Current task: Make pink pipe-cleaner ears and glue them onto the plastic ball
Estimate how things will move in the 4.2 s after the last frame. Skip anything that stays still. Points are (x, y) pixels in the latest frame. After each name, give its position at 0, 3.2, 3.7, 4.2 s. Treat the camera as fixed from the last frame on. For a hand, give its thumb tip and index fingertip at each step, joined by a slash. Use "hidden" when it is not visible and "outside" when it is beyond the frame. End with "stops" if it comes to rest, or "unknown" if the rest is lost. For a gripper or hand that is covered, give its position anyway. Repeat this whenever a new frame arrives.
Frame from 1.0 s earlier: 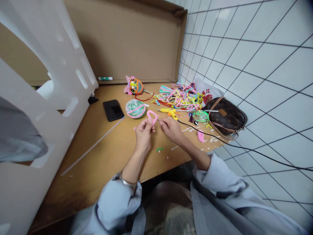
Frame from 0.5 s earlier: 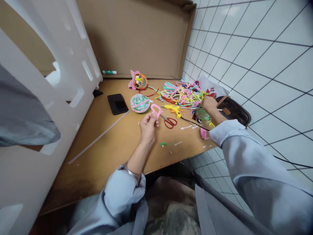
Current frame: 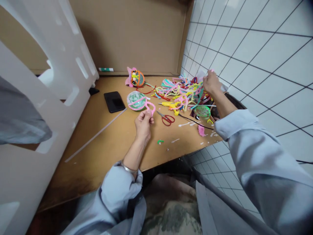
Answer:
pink pipe-cleaner ear with loop: (150, 109) (147, 118) stops
long pink pipe cleaner: hidden (186, 81) (158, 81) (100, 81)
teal pipe cleaner: (200, 97) (195, 85) (182, 105) (157, 142)
left hand: (154, 109)/(151, 113) (185, 77)/(174, 92) unknown
right hand: (205, 75)/(207, 68) (205, 76)/(199, 82) (201, 81)/(201, 81) unknown

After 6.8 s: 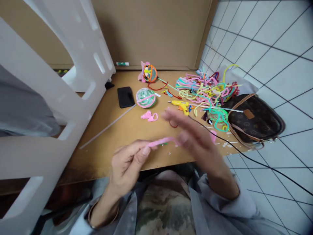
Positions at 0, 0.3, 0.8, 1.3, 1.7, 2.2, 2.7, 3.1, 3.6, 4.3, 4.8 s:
long pink pipe cleaner: (164, 140) (158, 142) (159, 135) (161, 134) (163, 126) (167, 145) (167, 146) (162, 148) (163, 152) (162, 158) (165, 150)
red-handled scissors: (173, 122) (173, 122) (173, 122) (173, 122) (173, 122) (171, 118) (172, 117) (160, 119) (160, 123) (171, 119) (176, 118)
right hand: (180, 125)/(171, 115) (160, 143)/(159, 154) (165, 141)/(160, 144) (164, 139)/(160, 144) (166, 131)/(163, 136) (173, 122)/(171, 122) (170, 121)/(168, 117) (160, 124)/(161, 119) (156, 127)/(158, 126) (175, 122)/(176, 121) (157, 121)/(155, 120)

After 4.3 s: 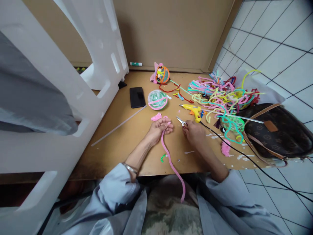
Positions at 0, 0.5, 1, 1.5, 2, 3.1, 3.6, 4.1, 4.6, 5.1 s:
pink pipe-cleaner ear with loop: (164, 121) (164, 121) (164, 121) (164, 121) (162, 120) (174, 111) (172, 109) (175, 111) (173, 110) (172, 110)
long pink pipe cleaner: (172, 164) (175, 156) (187, 149) (185, 148) (182, 148) stops
red-handled scissors: (183, 124) (193, 124) stops
left hand: (172, 123)/(170, 121) (170, 121)/(167, 119) (166, 118)/(163, 117) (148, 114)/(148, 112) (161, 121)/(161, 118) (173, 111)/(171, 114) (172, 110)/(168, 114) (174, 115)/(168, 115) (175, 116)/(172, 113) (174, 115)/(172, 112)
right hand: (186, 127)/(186, 126) (168, 125)/(166, 124) (163, 119)/(164, 124) (168, 115)/(168, 118) (168, 116)/(170, 118) (173, 109)/(176, 116) (174, 110)/(178, 116) (173, 114)/(176, 117) stops

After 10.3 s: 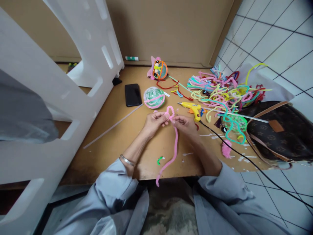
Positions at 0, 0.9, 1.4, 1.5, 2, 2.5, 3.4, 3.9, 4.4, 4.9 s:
pink pipe-cleaner ear with loop: (169, 113) (170, 112) (171, 113) (171, 113) (171, 114) (173, 115) (171, 121) (179, 129) (174, 118) (172, 113)
long pink pipe cleaner: (176, 151) (182, 153) (182, 153) (183, 153) (183, 154) (183, 154) (166, 112) (173, 102) (164, 112) (176, 118)
left hand: (172, 115)/(169, 119) (172, 116)/(170, 114) (173, 118)/(170, 117) (173, 118)/(171, 117) (173, 118)/(171, 119) (175, 117)/(172, 119) (170, 122)/(170, 125) (180, 131)/(179, 131) (176, 121)/(174, 123) (174, 117)/(170, 121)
right hand: (169, 122)/(171, 123) (175, 118)/(174, 120) (174, 119)/(172, 120) (174, 119)/(172, 120) (172, 119)/(171, 120) (171, 118)/(172, 121) (171, 119)/(171, 123) (173, 119)/(177, 121) (174, 119)/(171, 118) (171, 119)/(172, 121)

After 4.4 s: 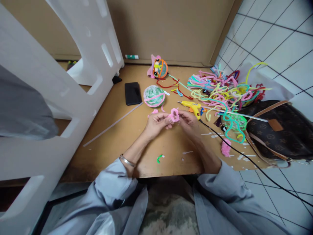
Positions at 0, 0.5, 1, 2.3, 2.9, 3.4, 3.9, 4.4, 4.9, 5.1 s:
pink pipe-cleaner ear with loop: (174, 116) (172, 112) (173, 113) (172, 112) (164, 109) (159, 107) (145, 99) (161, 108) (164, 116) (166, 120)
long pink pipe cleaner: (164, 110) (176, 117) (176, 119) (174, 118) (174, 117) (172, 123) (161, 124) (166, 125) (184, 116) (183, 114)
left hand: (177, 119)/(174, 121) (174, 115)/(170, 119) (174, 114)/(173, 121) (170, 112)/(171, 117) (168, 110)/(167, 113) (165, 108)/(161, 112) (153, 100)/(149, 105) (164, 110)/(159, 114) unknown
right hand: (174, 117)/(171, 117) (171, 117)/(172, 119) (171, 117)/(175, 119) (171, 118)/(173, 121) (171, 118)/(172, 117) (169, 126)/(163, 122) (164, 127)/(159, 124) (166, 127)/(163, 129) (171, 115)/(166, 119) (173, 109)/(170, 115)

